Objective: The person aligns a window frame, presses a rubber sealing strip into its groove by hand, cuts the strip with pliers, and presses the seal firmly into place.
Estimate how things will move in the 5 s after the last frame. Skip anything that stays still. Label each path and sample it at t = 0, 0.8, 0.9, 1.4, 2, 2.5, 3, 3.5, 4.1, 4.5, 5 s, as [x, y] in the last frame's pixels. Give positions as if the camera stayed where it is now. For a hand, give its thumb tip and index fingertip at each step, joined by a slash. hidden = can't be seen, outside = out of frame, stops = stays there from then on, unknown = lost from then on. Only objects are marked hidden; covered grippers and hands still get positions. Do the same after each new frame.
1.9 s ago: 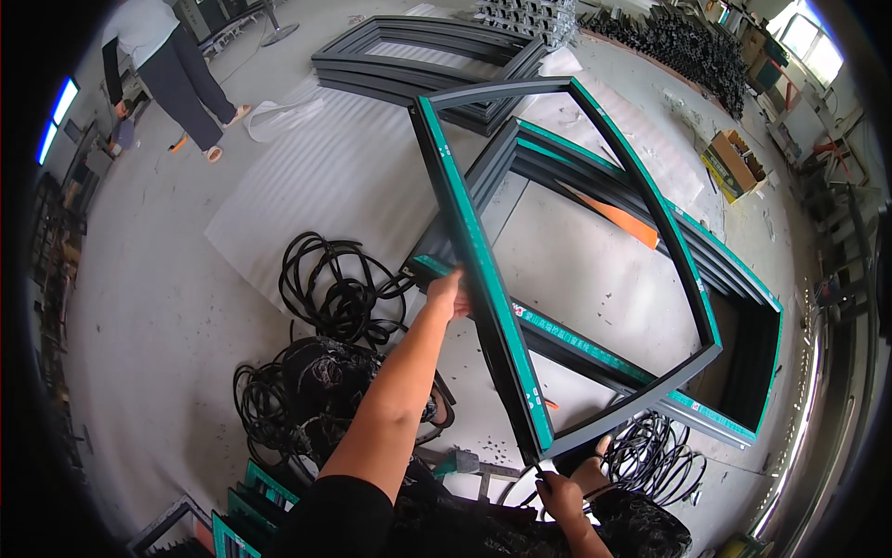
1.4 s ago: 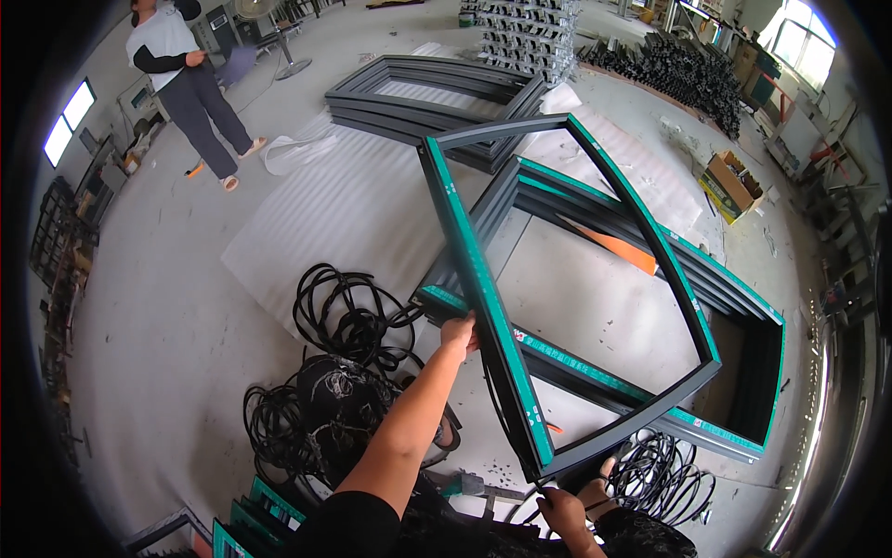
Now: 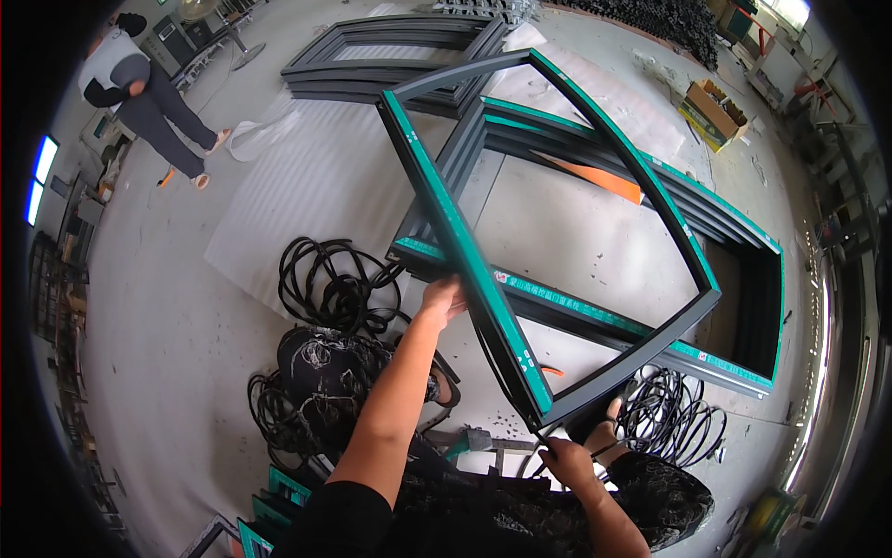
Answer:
grey window frame with green tape: [555, 223] [558, 236] [557, 234] [558, 237] [558, 233] [559, 237] [559, 235] [558, 235] [564, 240] [560, 238] [559, 231]
black rubber sealing strip: [541, 438] [537, 442] [537, 444] [550, 440] [541, 449] [551, 447] [551, 446] [548, 446] [550, 443] [547, 451] [550, 479]
left hand: [458, 274]/[462, 281] [464, 285]/[465, 290] [463, 287]/[464, 292] [470, 303]/[473, 309] [482, 324]/[483, 328] [498, 349]/[498, 353] [501, 360]/[504, 363] [503, 376]/[505, 380] [520, 399]/[520, 400] [510, 374]/[511, 376] [478, 337]/[507, 346]
right hand: [541, 454]/[547, 449] [536, 457]/[535, 450] [536, 459]/[537, 451] [547, 445]/[555, 446] [538, 450]/[541, 447] [552, 445]/[551, 446] [551, 443]/[552, 442] [547, 442]/[549, 441] [546, 437]/[549, 437] [536, 445]/[543, 443] [592, 348]/[605, 349]

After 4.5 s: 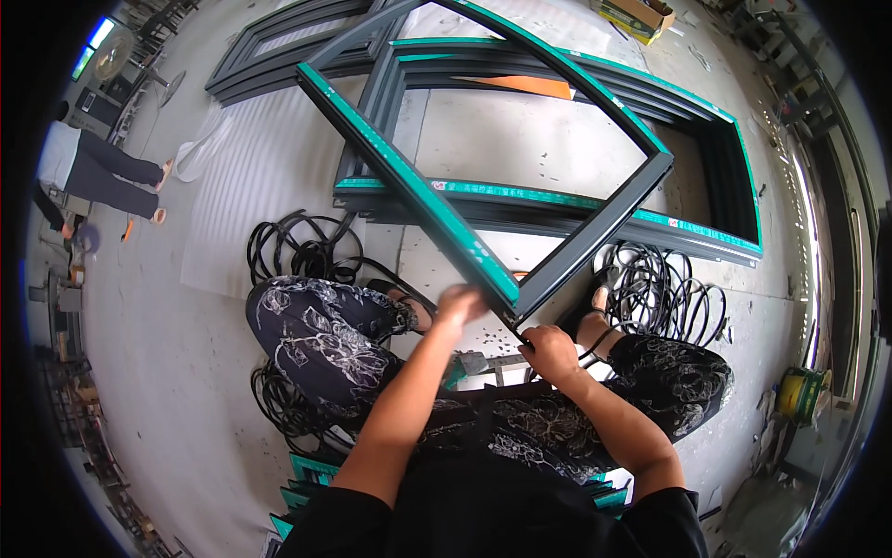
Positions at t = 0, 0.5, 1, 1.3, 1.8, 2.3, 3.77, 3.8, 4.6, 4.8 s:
grey window frame with green tape: [488, 139] [485, 134] [508, 148] [533, 118] [517, 95] [519, 111] stops
black rubber sealing strip: [521, 339] [526, 361] [526, 361] [526, 361] [435, 299] [333, 246] [403, 248] [403, 249] [397, 254] [397, 254]
orange-handled pliers: [520, 275] [520, 275] [520, 275] [520, 275] [520, 275] [520, 275] [483, 307] [483, 307] [461, 288] [462, 288]
left hand: [478, 285]/[481, 288] [436, 256]/[468, 258] [458, 273]/[481, 272] [449, 217]/[463, 230] [431, 272]/[446, 284] [357, 274]/[354, 278] [430, 279]/[431, 283] [430, 280]/[431, 284] [427, 275]/[426, 279] [425, 274]/[423, 276]
right hand: [523, 349]/[529, 345] [548, 233]/[562, 232] [568, 270]/[580, 284] [550, 240]/[561, 259] [515, 204]/[525, 224] [505, 246]/[500, 236] [486, 322]/[490, 311] [484, 326]/[489, 316] [465, 308]/[463, 293] [463, 307]/[459, 288]

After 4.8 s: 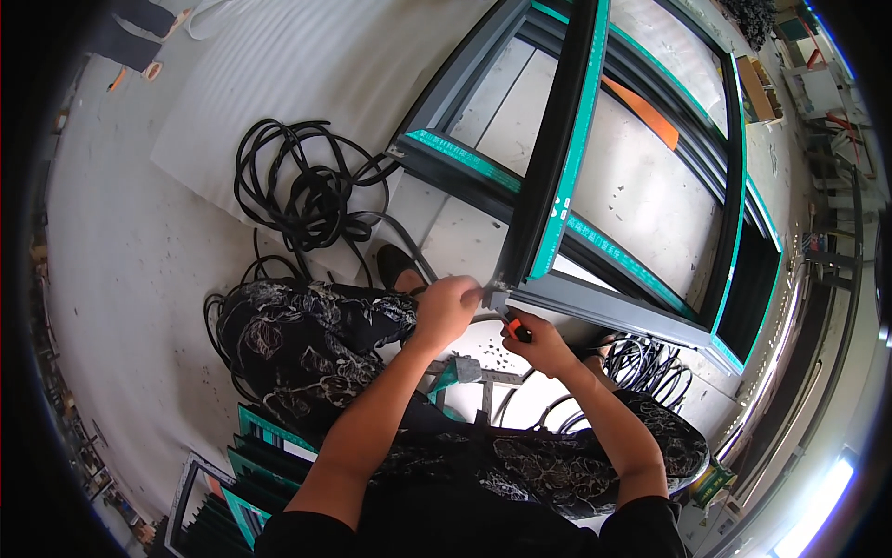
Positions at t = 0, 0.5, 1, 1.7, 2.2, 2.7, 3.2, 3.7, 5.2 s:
black rubber sealing strip: [484, 292] [486, 292] [487, 292] [496, 326] [480, 309] [480, 310] [491, 308] [509, 290] [505, 287]
orange-handled pliers: [510, 319] [508, 314] [508, 315] [527, 305] stops
left hand: [478, 292]/[473, 290] [477, 290]/[476, 289] [480, 293]/[478, 294] [485, 288]/[484, 292] [487, 260]/[484, 264] [484, 269]/[484, 269] [491, 259]/[490, 267] [484, 273]/[488, 272] [487, 281]/[489, 282]
right hand: [506, 343]/[505, 315] [510, 333]/[508, 305] [511, 331]/[512, 310] [473, 343]/[461, 329] [469, 334]/[457, 335] [470, 332]/[461, 333] [490, 332]/[490, 329] [523, 303]/[530, 304] [521, 311]/[519, 292]

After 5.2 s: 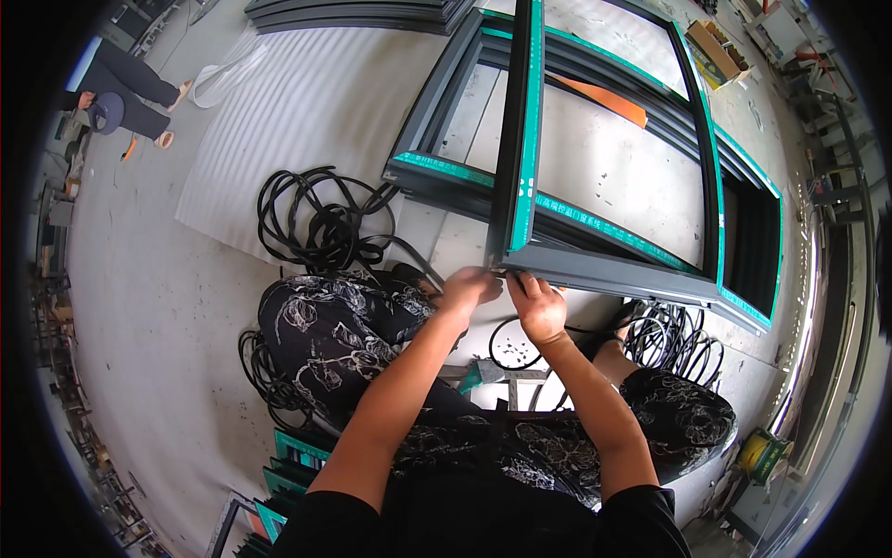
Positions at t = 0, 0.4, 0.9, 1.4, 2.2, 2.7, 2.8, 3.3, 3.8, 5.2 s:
grey window frame with green tape: [609, 137] [609, 137] [609, 137] [609, 137] [620, 145] [618, 143] [616, 144] [617, 143] [626, 148] [636, 152]
black rubber sealing strip: [503, 276] [504, 276] [504, 275] [501, 272] [618, 298] [613, 297] [615, 305] [592, 292] [588, 297] [607, 296]
left hand: [489, 276]/[492, 277] [494, 277]/[497, 278] [495, 272]/[498, 276] [493, 276]/[496, 271] [498, 271]/[495, 274] [511, 272]/[507, 276] [507, 271]/[503, 276] [501, 274]/[499, 276] [504, 273]/[503, 276] [568, 308]/[570, 319]
right hand: [521, 294]/[514, 275] [522, 292]/[514, 275] [522, 293]/[514, 275] [514, 292]/[507, 273] [722, 308]/[722, 307] [691, 311]/[682, 312] [685, 318]/[679, 324] [662, 315]/[665, 305] [645, 319]/[644, 314] [635, 299]/[632, 303]

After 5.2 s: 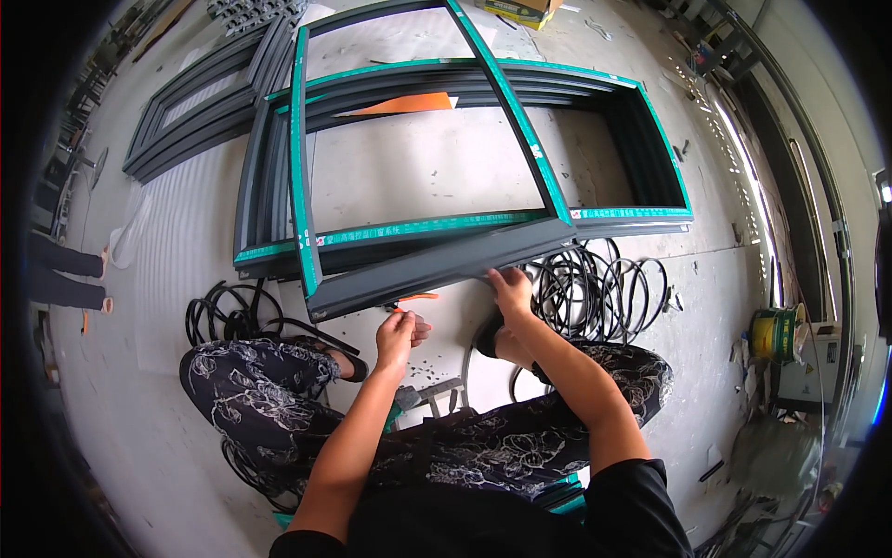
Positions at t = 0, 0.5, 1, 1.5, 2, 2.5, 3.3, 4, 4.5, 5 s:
black rubber sealing strip: [453, 283] [462, 283] [455, 282] [463, 279] [455, 304] [437, 313] [400, 336] [419, 322] [425, 325] [444, 321]
orange-handled pliers: [411, 300] [411, 300] [411, 300] [411, 300] hidden hidden hidden [411, 368] [412, 377] [422, 357]
left hand: [412, 313]/[421, 322] [433, 299]/[438, 305] [413, 312]/[421, 319] [432, 304]/[433, 301] [448, 314]/[449, 315] [422, 322]/[425, 328] [367, 339]/[371, 339] [380, 361]/[380, 357] [383, 363]/[377, 356] [389, 361]/[384, 358]
right hand: [490, 271]/[493, 276] [496, 278]/[498, 270] [499, 274]/[498, 266] [498, 279]/[496, 272] [467, 321]/[461, 310] [445, 338]/[431, 326] [424, 329]/[423, 318] [437, 388]/[420, 375] [426, 402]/[405, 381] [440, 369]/[428, 345]

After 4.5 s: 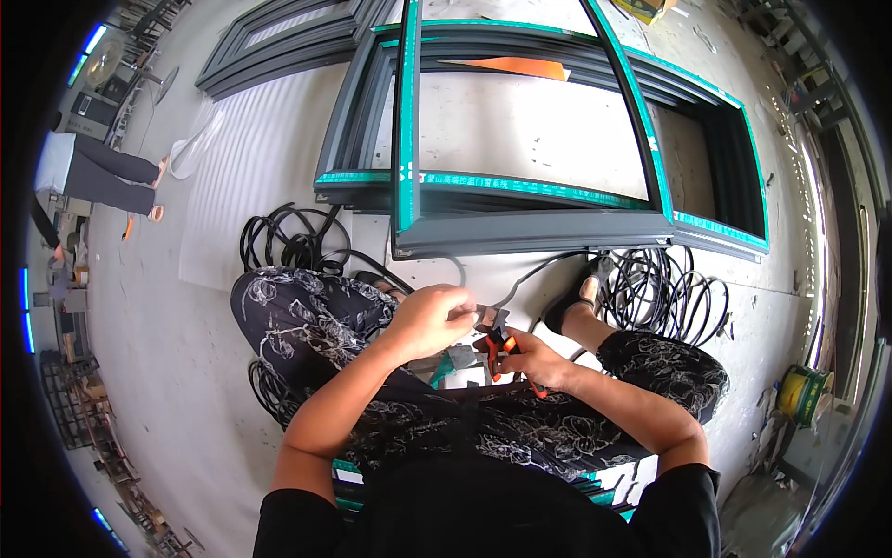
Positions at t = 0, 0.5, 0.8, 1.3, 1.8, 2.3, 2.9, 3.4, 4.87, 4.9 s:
black rubber sealing strip: [513, 289] [533, 289] [537, 289] [545, 277] [569, 257] [528, 257] [571, 250] [540, 256] [530, 252] [530, 252]
orange-handled pliers: [500, 340] [513, 322] [514, 322] [519, 307] [553, 295] stops
left hand: [470, 319]/[465, 310] [477, 318]/[471, 314] [481, 318]/[477, 314] [478, 305]/[474, 304] [554, 246]/[562, 246] [419, 260]/[424, 258] [535, 260]/[539, 244] [520, 274]/[524, 260] [508, 264]/[512, 253] [508, 265]/[512, 253]
right hand: [501, 369]/[482, 343] [522, 337]/[516, 310] [523, 339]/[522, 318] [526, 316]/[528, 307] [517, 299]/[533, 264] [558, 253]/[559, 258] [567, 255]/[565, 246] [557, 253]/[554, 260] [556, 247]/[549, 254] [556, 247]/[549, 254]

